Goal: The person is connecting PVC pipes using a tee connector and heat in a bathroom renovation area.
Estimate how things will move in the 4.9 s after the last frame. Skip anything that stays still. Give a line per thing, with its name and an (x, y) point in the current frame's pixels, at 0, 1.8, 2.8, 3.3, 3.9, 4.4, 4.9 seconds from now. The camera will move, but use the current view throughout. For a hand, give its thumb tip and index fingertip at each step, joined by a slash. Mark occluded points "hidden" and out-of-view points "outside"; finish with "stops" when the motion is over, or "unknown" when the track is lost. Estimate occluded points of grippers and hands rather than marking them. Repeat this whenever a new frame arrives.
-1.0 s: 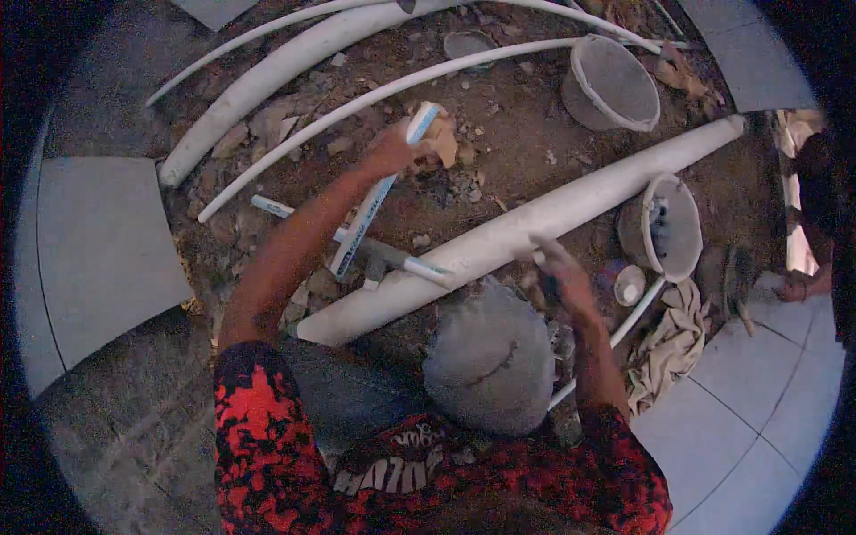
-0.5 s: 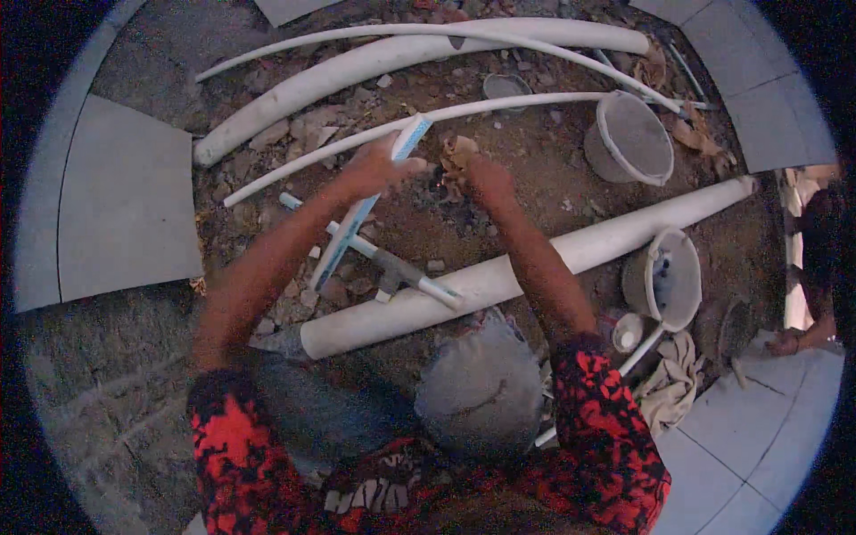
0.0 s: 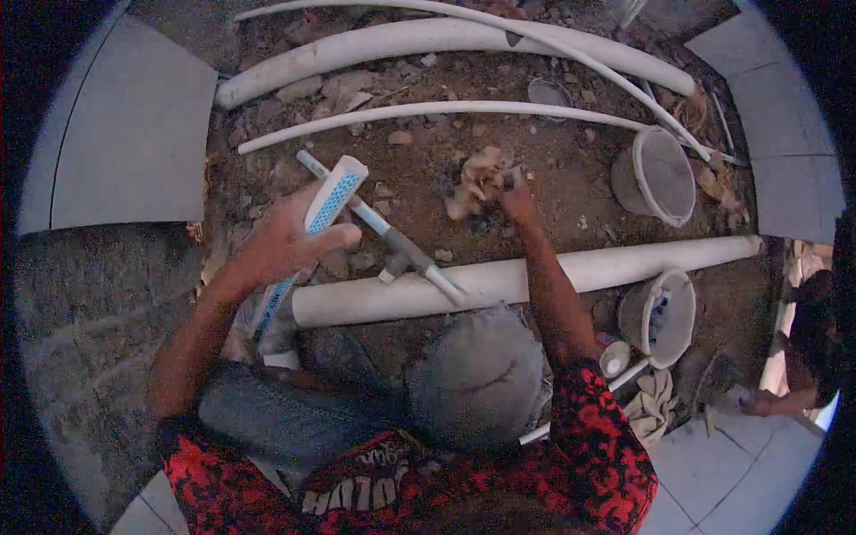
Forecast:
short white PVC pipe with blue label: (302, 247) (290, 301) (300, 296) (303, 297) stops
crumpled brown paper: (479, 182) (454, 166) stops
small dark lighter: (510, 179) (459, 229) (456, 224) stops
left hand: (354, 233)/(347, 199) (332, 302)/(318, 277) (343, 300)/(332, 263) (344, 301)/(334, 270) (349, 303)/(337, 268) (348, 305)/(336, 260) (349, 306)/(338, 255)
right hand: (493, 184)/(504, 173) (465, 211)/(452, 221) (463, 204)/(446, 212) stops

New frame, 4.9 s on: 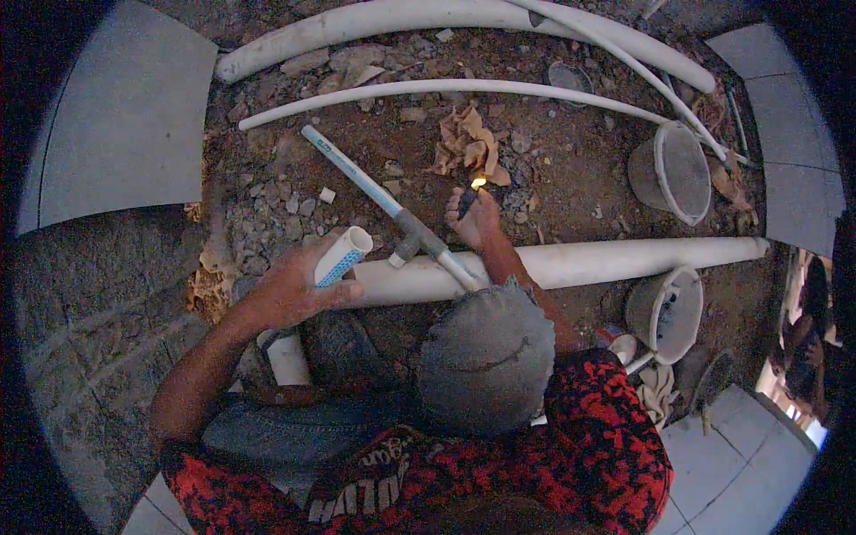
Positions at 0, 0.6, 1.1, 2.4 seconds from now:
short white PVC pipe with blue label: (314, 286) (314, 285) (304, 267) (325, 228)
small dark lighter: (467, 202) (454, 218) (516, 247) (543, 381)
left hand: (361, 295)/(348, 237) (360, 287)/(349, 239) (356, 249)/(332, 207) (385, 198)/(376, 184)
right hand: (481, 185)/(459, 189) (471, 190)/(448, 201) (502, 246)/(516, 230) (553, 388)/(565, 378)

